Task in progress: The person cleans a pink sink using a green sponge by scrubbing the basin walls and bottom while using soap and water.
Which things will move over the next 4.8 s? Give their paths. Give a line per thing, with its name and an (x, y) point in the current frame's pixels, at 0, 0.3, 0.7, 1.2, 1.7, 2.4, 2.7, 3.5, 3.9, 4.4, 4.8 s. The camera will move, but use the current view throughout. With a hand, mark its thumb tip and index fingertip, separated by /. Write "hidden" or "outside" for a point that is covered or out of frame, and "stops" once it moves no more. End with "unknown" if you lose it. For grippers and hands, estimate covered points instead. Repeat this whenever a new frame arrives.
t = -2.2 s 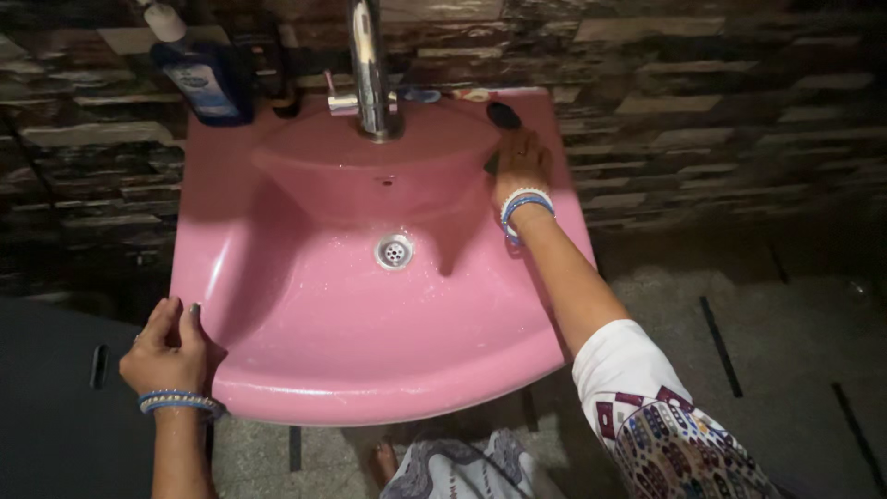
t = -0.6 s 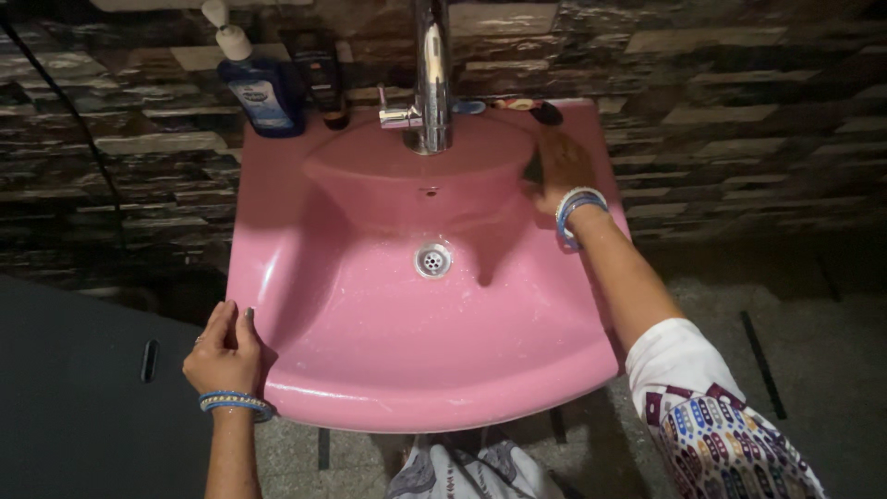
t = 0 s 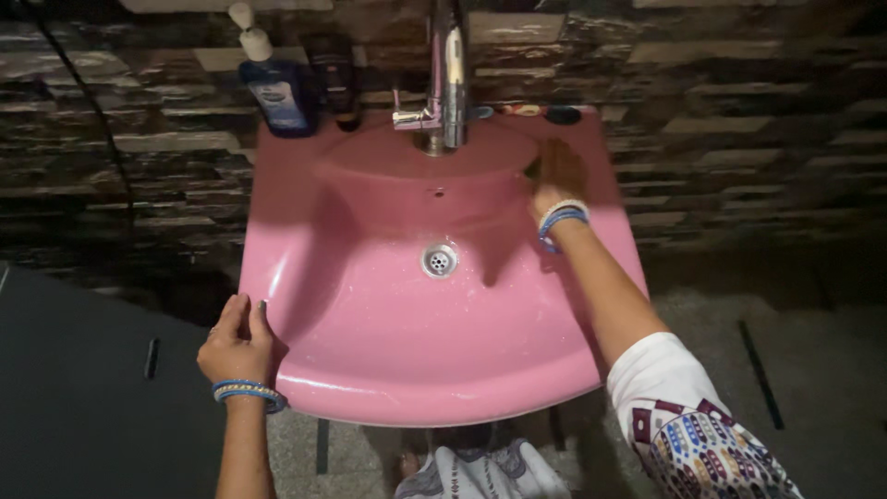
green scrub sponge: (536, 168) (424, 192) (379, 190) (433, 187) (308, 210) (309, 188) (294, 210) (274, 298) (282, 306) (290, 315) (299, 324)
left hand: (258, 305)/(242, 296) (259, 304)/(245, 295) (257, 306)/(245, 298) (258, 305)/(247, 297) (251, 305)/(245, 296) (218, 317)/(219, 287) (210, 321)/(218, 287) (193, 345)/(222, 290) (211, 325)/(222, 293) (211, 321)/(225, 290) (204, 329)/(225, 291)
right hand: (515, 182)/(541, 140) (422, 201)/(435, 163) (407, 225)/(372, 199) (437, 211)/(430, 162) (301, 235)/(300, 189) (299, 213)/(301, 176) (289, 238)/(289, 195) (266, 322)/(271, 269) (313, 197)/(358, 204) (302, 211)/(352, 221) (272, 342)/(322, 296)

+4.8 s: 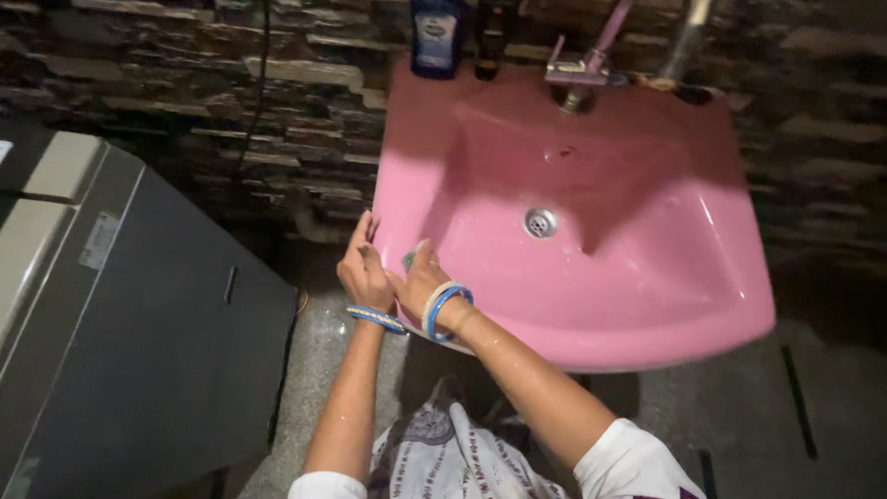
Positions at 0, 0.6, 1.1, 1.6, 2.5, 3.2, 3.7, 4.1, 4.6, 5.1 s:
green scrub sponge: (410, 261) (571, 316) (575, 303) (519, 314) (484, 284) (671, 295) (471, 282) (592, 282) (499, 268) (561, 262)
left hand: (363, 239)/(365, 212) (436, 264)/(425, 237) (439, 269)/(425, 238) (437, 270)/(426, 239) (437, 271)/(426, 243) (438, 269)/(428, 244) (440, 274)/(430, 251) (436, 277)/(426, 256) (426, 276)/(425, 262) (416, 271)/(388, 218)
right hand: (386, 272)/(432, 238) (571, 329)/(579, 313) (566, 312)/(572, 313) (517, 331)/(520, 306) (467, 308)/(466, 296) (674, 299)/(674, 299) (457, 299)/(463, 279) (586, 306)/(579, 290) (473, 304)/(474, 275) (563, 284)/(554, 278)

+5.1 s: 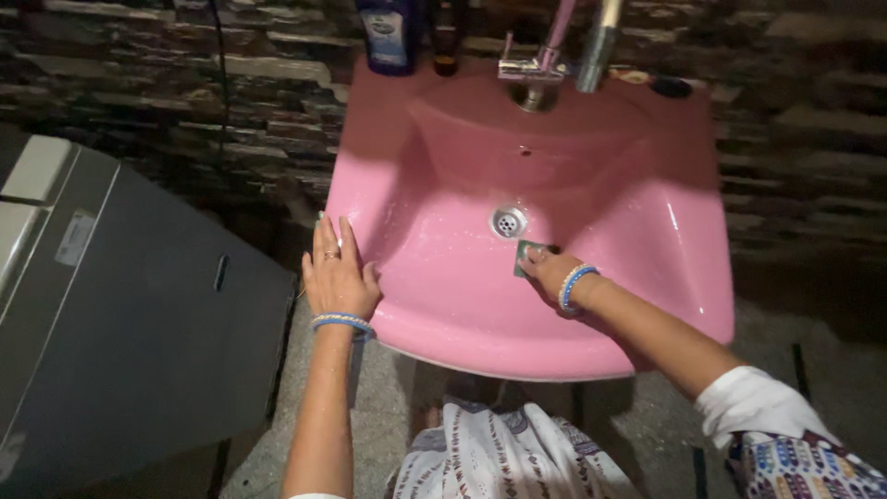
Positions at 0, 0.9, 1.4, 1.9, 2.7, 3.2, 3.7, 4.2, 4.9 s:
green scrub sponge: (531, 258) (397, 236) (418, 146) (370, 220) (374, 153) (351, 243) (357, 187) (369, 176) (361, 206)
left hand: (371, 270)/(340, 218) (362, 254)/(335, 218) (363, 247)/(337, 218) (366, 247)/(329, 216) (368, 249)/(323, 221) (361, 241)/(311, 215) (361, 244)/(311, 217) (360, 246)/(316, 219) (356, 246)/(322, 220)
right hand: (531, 280)/(525, 274) (402, 264)/(410, 229) (415, 158)/(426, 132) (372, 249)/(368, 220) (375, 179)/(380, 148) (374, 279)/(348, 252) (362, 205)/(356, 178) (375, 195)/(364, 164) (369, 227)/(353, 189)

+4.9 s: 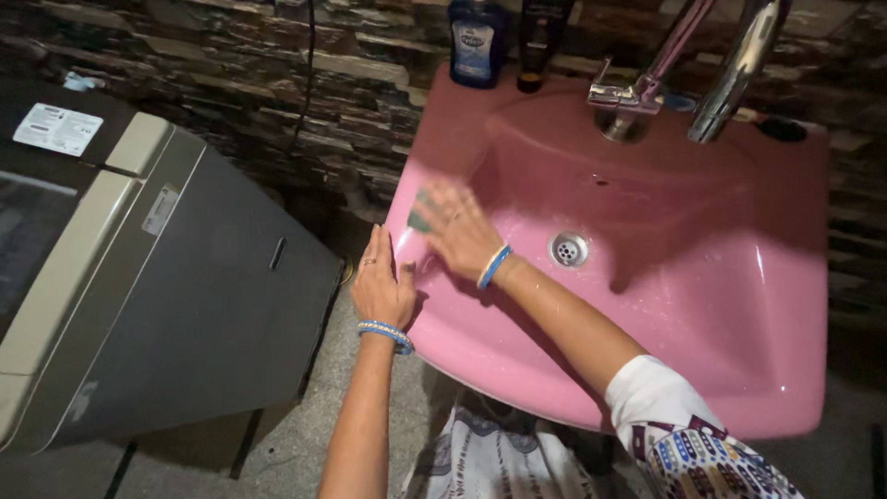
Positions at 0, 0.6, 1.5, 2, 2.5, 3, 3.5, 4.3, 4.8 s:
green scrub sponge: (421, 216) (480, 200) (489, 171) (515, 225) (467, 295) (619, 283) (492, 313) (474, 315) (687, 357)
left hand: (411, 257)/(381, 227) (409, 256)/(380, 229) (407, 253)/(379, 229) (409, 256)/(388, 229) (423, 269)/(416, 233) (424, 273)/(418, 233) (424, 271)/(417, 232) stops
right hand: (426, 239)/(416, 199) (482, 175)/(489, 177) (498, 213)/(497, 168) (506, 252)/(506, 214) (471, 316)/(461, 281) (587, 316)/(606, 288) (491, 337)/(485, 310) (473, 315)/(469, 303) (667, 410)/(670, 392)

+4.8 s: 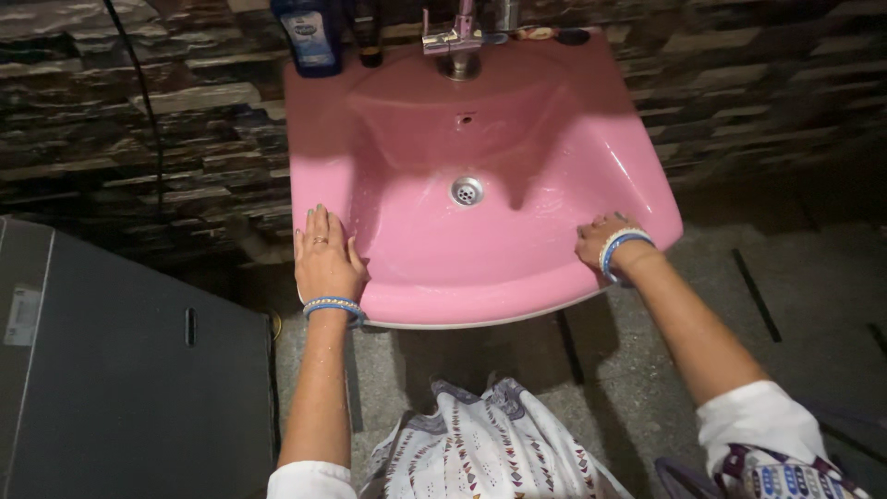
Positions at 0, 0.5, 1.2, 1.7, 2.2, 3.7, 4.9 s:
green scrub sponge: (590, 229) (406, 268) (585, 235) (455, 271) (599, 228) (627, 198) (600, 116)
right hand: (593, 274)/(591, 263) (411, 288)/(413, 283) (582, 242)/(580, 241) (455, 289)/(450, 270) (611, 235)/(598, 229) (628, 231)/(612, 217) (570, 166)/(609, 106)

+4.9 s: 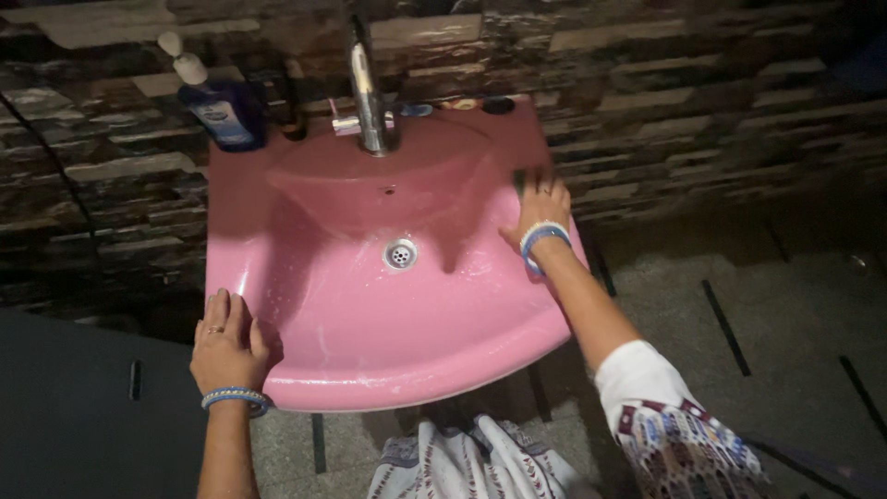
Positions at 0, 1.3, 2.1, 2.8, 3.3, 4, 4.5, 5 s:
green scrub sponge: (527, 182) (482, 181) (458, 217) (448, 293) (438, 276) (338, 323) (480, 270) (370, 282)
right hand: (499, 231)/(535, 171) (490, 219)/(469, 180) (480, 258)/(453, 215) (454, 324)/(447, 316) (464, 305)/(440, 288) (375, 345)/(343, 336) (465, 313)/(461, 291) (390, 321)/(382, 296)

